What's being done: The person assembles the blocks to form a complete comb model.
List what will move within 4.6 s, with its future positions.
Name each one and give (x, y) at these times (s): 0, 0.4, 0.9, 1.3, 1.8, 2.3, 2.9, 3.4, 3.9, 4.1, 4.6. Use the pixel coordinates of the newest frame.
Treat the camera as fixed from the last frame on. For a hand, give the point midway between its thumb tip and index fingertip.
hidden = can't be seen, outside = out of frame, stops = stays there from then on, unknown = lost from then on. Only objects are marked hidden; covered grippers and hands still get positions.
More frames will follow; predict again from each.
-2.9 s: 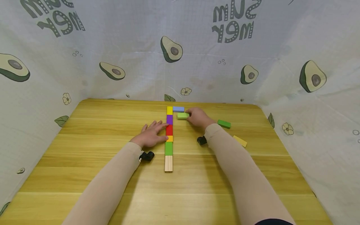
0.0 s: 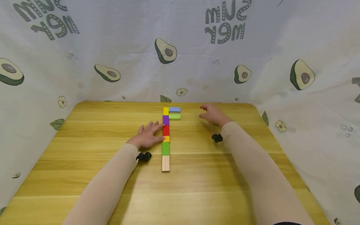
dark green block: (220, 123) (220, 123) (220, 123) (220, 123) (220, 123) (220, 123) (220, 123) (220, 123) (219, 123) (211, 123) (191, 124)
right hand: (206, 111) (224, 117) (231, 124) (231, 124) (231, 124) (231, 124) (231, 124) (231, 124) (229, 124) (222, 123) (202, 124)

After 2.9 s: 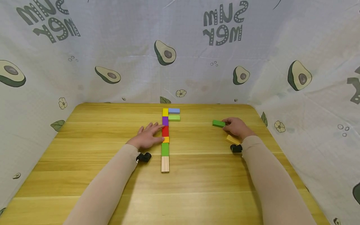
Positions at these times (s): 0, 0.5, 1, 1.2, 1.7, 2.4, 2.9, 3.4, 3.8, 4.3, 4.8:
dark green block: (219, 124) (219, 124) (218, 123) (211, 123) (190, 124) (177, 126) stops
right hand: (230, 125) (230, 125) (228, 124) (222, 124) (201, 124) (188, 126) stops

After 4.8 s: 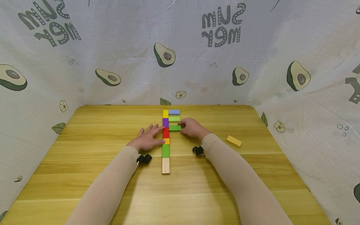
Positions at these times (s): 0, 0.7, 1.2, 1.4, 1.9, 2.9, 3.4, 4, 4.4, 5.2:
yellow-orange long block: (234, 141) (234, 141) (234, 141) (234, 141) (234, 141) (234, 141) (234, 140) (234, 141) (234, 141) (213, 137)
right hand: (185, 129) (185, 129) (200, 123) (213, 126) (235, 138) (242, 144) (243, 144) (243, 144) (243, 145) (222, 139)

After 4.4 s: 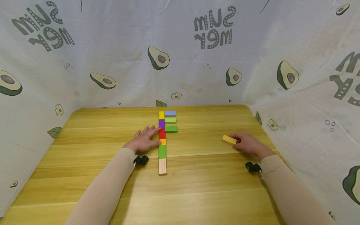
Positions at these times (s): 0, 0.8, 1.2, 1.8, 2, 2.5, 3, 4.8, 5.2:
yellow-orange long block: (229, 140) (209, 136) (187, 136) (175, 137) (174, 137) stops
right hand: (238, 143) (218, 138) (196, 137) (184, 138) (182, 139) stops

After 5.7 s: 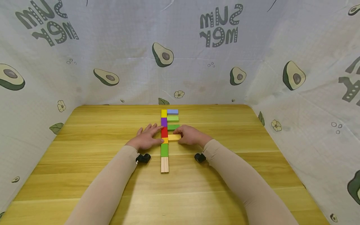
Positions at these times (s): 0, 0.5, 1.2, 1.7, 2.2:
right hand: (182, 139) (183, 139) (187, 138) (192, 138) unknown

